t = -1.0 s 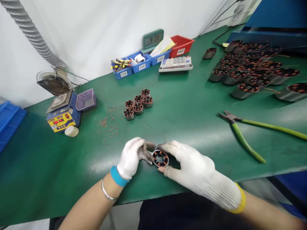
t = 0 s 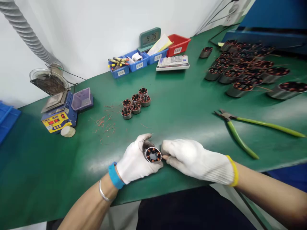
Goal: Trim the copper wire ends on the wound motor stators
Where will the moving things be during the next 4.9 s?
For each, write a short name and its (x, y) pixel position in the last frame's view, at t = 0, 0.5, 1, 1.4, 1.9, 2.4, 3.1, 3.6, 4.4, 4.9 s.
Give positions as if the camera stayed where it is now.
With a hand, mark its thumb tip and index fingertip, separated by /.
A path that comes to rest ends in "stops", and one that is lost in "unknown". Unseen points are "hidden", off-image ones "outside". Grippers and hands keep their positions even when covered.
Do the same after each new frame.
copper-wound motor stator: (153, 154) (151, 156) (153, 159) (154, 160) (155, 160) (157, 160) (157, 157) (151, 162) (159, 169) (163, 168)
left hand: (161, 163)/(152, 135) (158, 163)/(156, 145) (159, 164)/(159, 158) (164, 167)/(160, 159) (159, 162)/(158, 159) (158, 158)/(157, 160) (157, 160)/(159, 157) (154, 175)/(152, 160) (150, 139)/(162, 161) (168, 162)/(171, 170)
right hand: (167, 154)/(166, 157) (168, 157)/(172, 162) (177, 166)/(170, 169) (178, 169)/(171, 161) (165, 154)/(173, 160) (164, 155)/(172, 161) (171, 177)/(174, 180) (171, 161)/(162, 160) (170, 168)/(181, 179) (170, 165)/(186, 176)

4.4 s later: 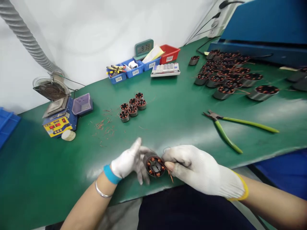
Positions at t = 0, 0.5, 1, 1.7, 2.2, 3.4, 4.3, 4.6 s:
copper-wound motor stator: (155, 165) (158, 164) (157, 159) (153, 155) (151, 157) stops
left hand: (146, 138)/(158, 159) (162, 158)/(166, 167) (164, 162)/(155, 144) (163, 166)/(153, 153) (148, 168)/(151, 141) (160, 169)/(149, 158) (159, 170)/(152, 158) (159, 172)/(151, 159)
right hand: (164, 163)/(175, 174) (164, 161)/(179, 171) (164, 156)/(175, 166) (172, 154)/(167, 156) (194, 161)/(189, 160) (152, 138)/(151, 140) (170, 162)/(162, 156) (169, 166)/(160, 156)

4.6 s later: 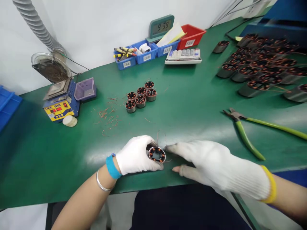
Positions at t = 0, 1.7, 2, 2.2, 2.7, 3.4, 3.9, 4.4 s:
copper-wound motor stator: (156, 154) hidden hidden hidden (155, 144) (156, 145) (156, 146) (158, 147)

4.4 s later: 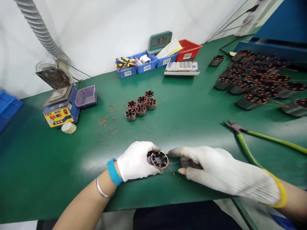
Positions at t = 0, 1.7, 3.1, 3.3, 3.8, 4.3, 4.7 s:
copper-wound motor stator: (159, 159) (165, 168) (170, 183) (172, 179) (166, 174) (161, 172) (163, 176)
left hand: (165, 173)/(159, 156) (170, 174)/(168, 165) (166, 162)/(163, 166) (180, 182)/(170, 174) (171, 185)/(171, 175) (168, 184)/(158, 179) (172, 192)/(161, 183)
right hand: (181, 166)/(169, 155) (178, 167)/(171, 163) (175, 176)/(188, 184) (176, 169)/(185, 177) (173, 169)/(175, 173) (201, 167)/(190, 148) (181, 167)/(169, 160)

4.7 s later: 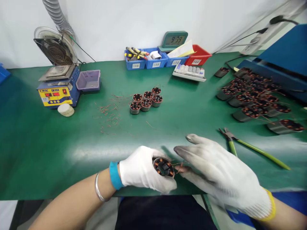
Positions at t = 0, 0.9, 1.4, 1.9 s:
copper-wound motor stator: (164, 168) (154, 156) (156, 148) (157, 164)
left hand: (171, 183)/(162, 174) (161, 166)/(152, 160) (159, 157)/(150, 133) (151, 167)/(166, 160)
right hand: (183, 161)/(173, 154) (162, 149)/(160, 152) (168, 171)/(165, 152) (163, 184)/(161, 162)

